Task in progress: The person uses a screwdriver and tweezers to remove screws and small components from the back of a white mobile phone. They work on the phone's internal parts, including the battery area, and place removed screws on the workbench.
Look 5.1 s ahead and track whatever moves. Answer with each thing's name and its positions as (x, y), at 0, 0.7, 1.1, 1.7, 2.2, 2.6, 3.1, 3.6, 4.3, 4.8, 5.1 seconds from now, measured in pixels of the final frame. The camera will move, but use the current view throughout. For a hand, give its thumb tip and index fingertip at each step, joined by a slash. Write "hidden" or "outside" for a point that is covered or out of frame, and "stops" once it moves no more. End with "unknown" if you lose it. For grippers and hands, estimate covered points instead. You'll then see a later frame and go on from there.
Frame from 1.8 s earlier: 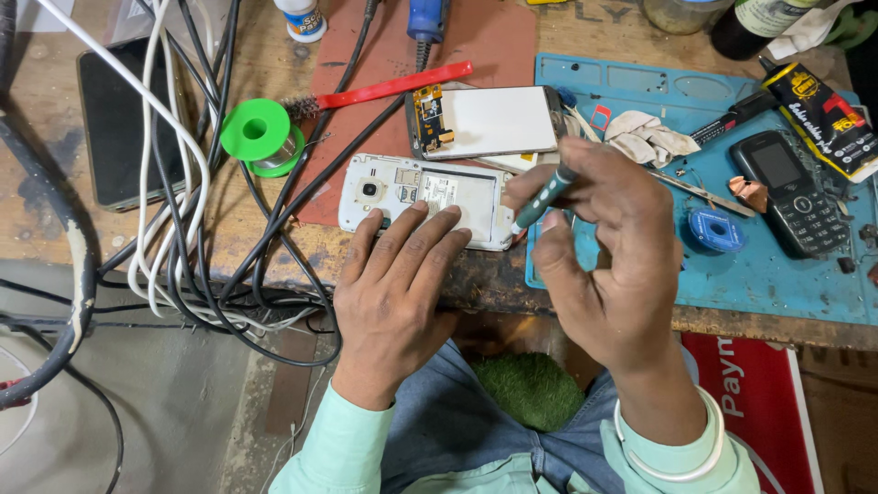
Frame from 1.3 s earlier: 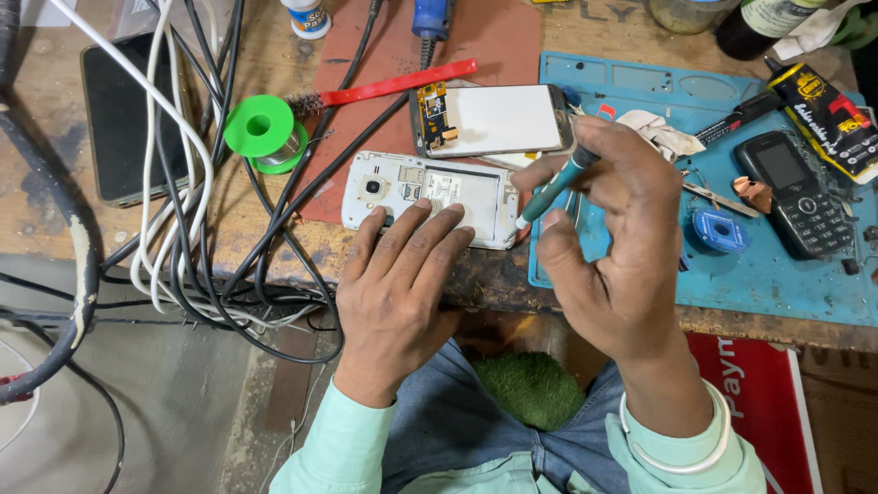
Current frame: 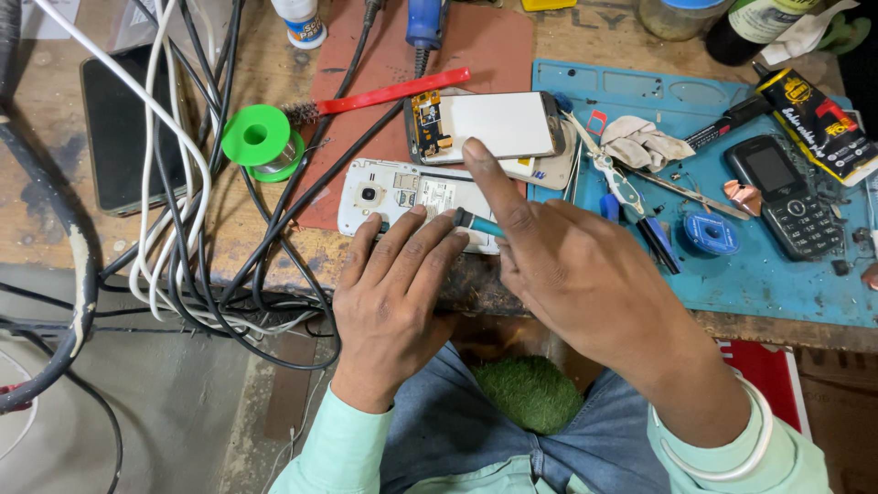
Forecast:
green precision screwdriver: (491, 228) (451, 216) (457, 209) (585, 57) (590, 92) (586, 111) (539, 130) (512, 154) (471, 181) (444, 200) (437, 205)
left hand: (442, 299)/(460, 234) (442, 289)/(449, 234) (442, 296)/(452, 236) (447, 296)/(453, 232) (444, 303)/(455, 233) (446, 300)/(454, 223) (446, 303)/(449, 242) (432, 312)/(336, 206) (436, 312)/(420, 230) stops
right hand: (507, 256)/(485, 149) (490, 241)/(444, 131) (483, 263)/(450, 117) (561, 126)/outside (576, 121)/(572, 54) (565, 139)/(622, 55) (514, 176)/(576, 70) (489, 207)/(567, 97) (452, 227)/(505, 124) (426, 236)/(449, 145) (415, 258)/(441, 164)

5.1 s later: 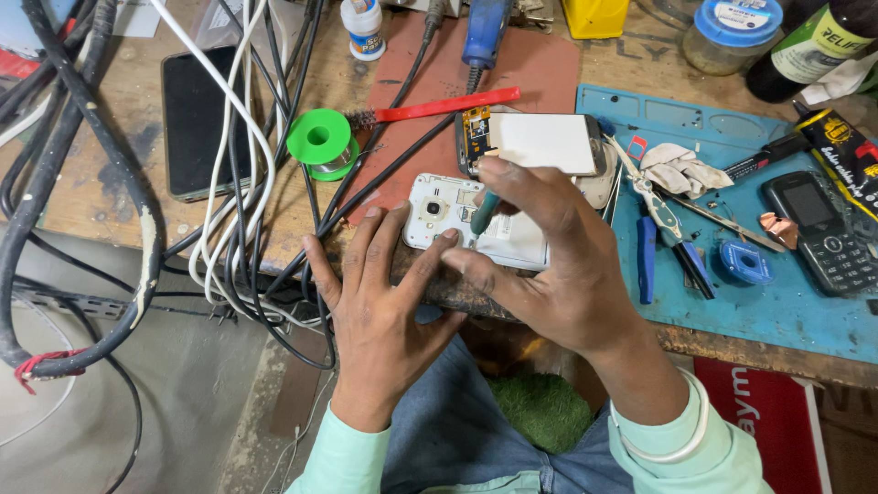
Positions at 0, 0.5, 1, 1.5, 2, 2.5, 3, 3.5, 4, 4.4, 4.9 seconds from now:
green precision screwdriver: (484, 211) (522, 203) (502, 201) (490, 193) (485, 188) (472, 191) (479, 190) (492, 181) (488, 175) (513, 202) (464, 213)
right hand: (455, 261)/(495, 173) (469, 206)/(510, 175) (491, 204)/(521, 162) (478, 207)/(495, 146) (467, 205)/(508, 149) (453, 219)/(489, 158) (454, 215)/(489, 152) (470, 215)/(515, 138) (472, 221)/(513, 134) (499, 216)/(516, 102) (465, 263)/(462, 125)

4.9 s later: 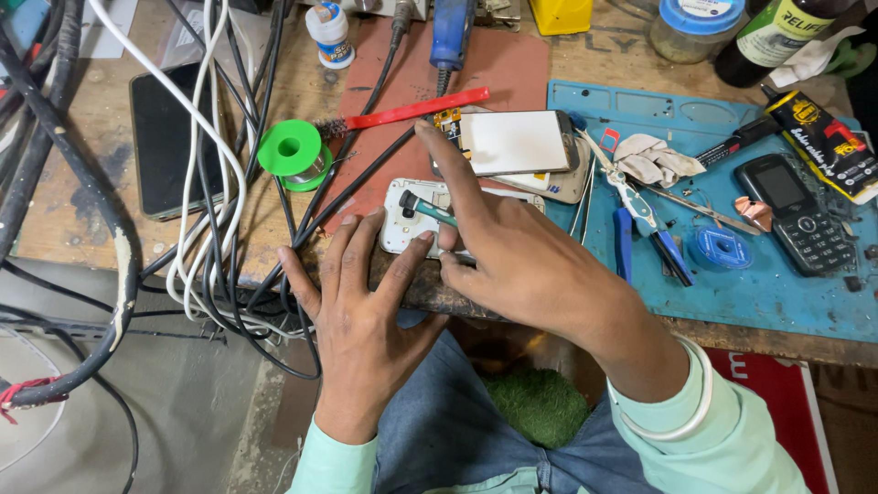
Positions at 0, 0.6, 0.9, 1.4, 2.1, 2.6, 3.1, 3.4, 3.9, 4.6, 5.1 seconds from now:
green precision screwdriver: (443, 215) (452, 203) (462, 206) (434, 222) (415, 213) (413, 219) (553, 92) (588, 127) (605, 119) (481, 123) (469, 132)
right hand: (447, 265)/(433, 128) (443, 238)/(455, 106) (449, 232)/(468, 96) (449, 255)/(428, 125) (440, 252)/(407, 102) (441, 257)/(406, 107) (529, 150)/outside (566, 165)/(594, 26) (577, 139)/(580, 77) (473, 133)/(504, 63) (452, 149)/(456, 69)

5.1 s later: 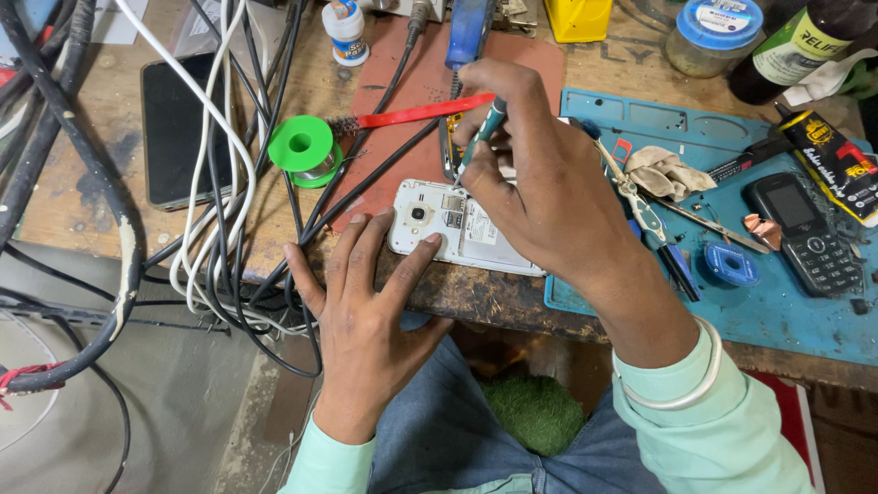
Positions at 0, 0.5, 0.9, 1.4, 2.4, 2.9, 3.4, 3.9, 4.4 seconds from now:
green precision screwdriver: (483, 136) (463, 151) (466, 151) (471, 152) (462, 110) (456, 119) (457, 115) (470, 105) (447, 162)
phone display panel with orange flex cable: (508, 151) (508, 151) (508, 151) (508, 151) (508, 151) (508, 151) (508, 151) (508, 151) (526, 131)
right hand: (465, 152)/(473, 72) (471, 109)/(464, 65) (426, 164)/(410, 84) (459, 114)/(495, 77) (465, 121)/(459, 43) (443, 158)/(453, 59) (437, 157)/(454, 49) (460, 147)/(492, 26) (450, 184)/(438, 71)

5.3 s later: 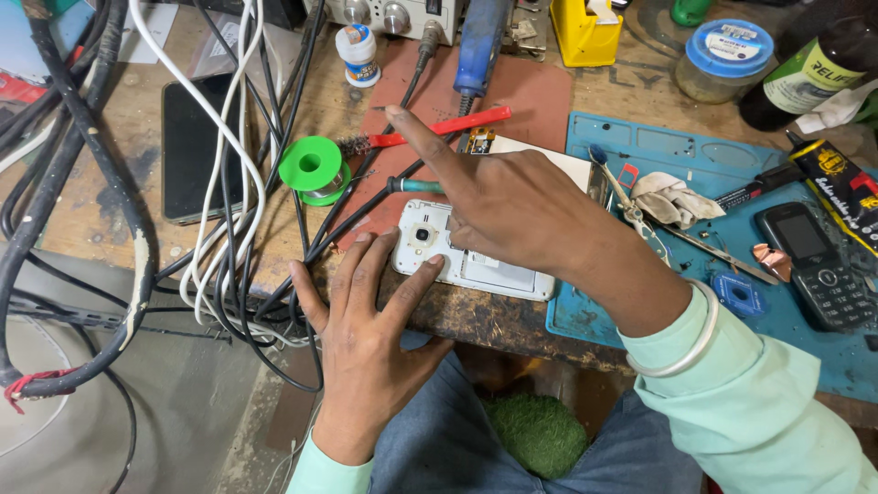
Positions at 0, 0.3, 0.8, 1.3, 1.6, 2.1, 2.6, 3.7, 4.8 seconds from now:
green precision screwdriver: (428, 187) (444, 152) (624, 134) (605, 173) (586, 115) (451, 136) (467, 153) (464, 224) (456, 182)
phone display panel with orange flex cable: (532, 159) (531, 166) (529, 180) stops
right hand: (460, 229)/(413, 105) (451, 205)/(418, 45) (609, 189)/(598, 86) (601, 225)/(589, 156) (567, 144)/(575, 104) (451, 157)/(460, 85) (467, 167)/(475, 100) (465, 208)/(492, 180) (435, 198)/(437, 132)

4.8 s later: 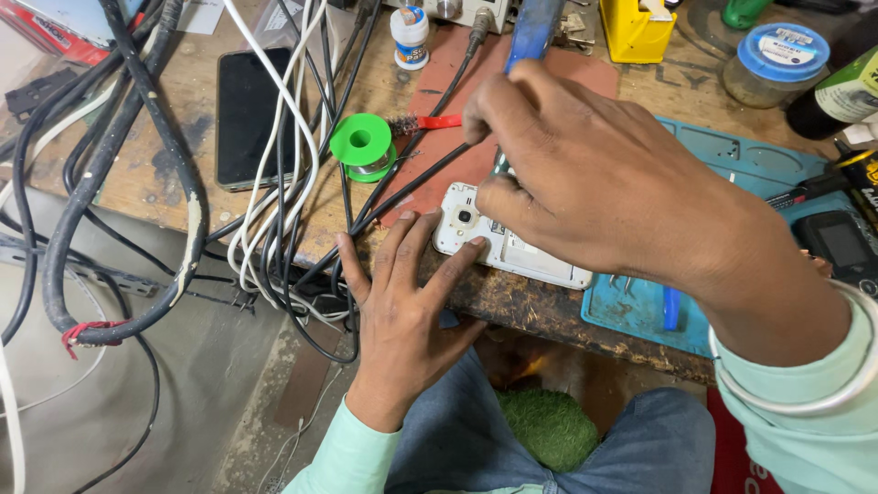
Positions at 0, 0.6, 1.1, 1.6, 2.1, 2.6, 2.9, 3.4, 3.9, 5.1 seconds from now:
green precision screwdriver: (503, 165) (512, 161) (516, 170) (509, 164) (523, 154) (520, 158) (528, 161) (526, 169) (527, 169) (451, 177)
left hand: (480, 333)/(482, 243) (479, 333)/(482, 245) (480, 333)/(481, 243) (489, 338)/(472, 246) (473, 395)/(457, 303) (449, 474)/(453, 426) (487, 489)/(465, 436) (491, 466)/(468, 420) (493, 479)/(466, 427) (496, 474)/(466, 416)
right hand: (481, 180)/(490, 114) (479, 179)/(535, 112) (500, 190)/(555, 130) (485, 190)/(544, 124) (495, 184)/(568, 108) (486, 191)/(562, 115) (496, 180)/(556, 118) (497, 193)/(562, 130) (497, 191)/(567, 127) (486, 230)/(450, 93)

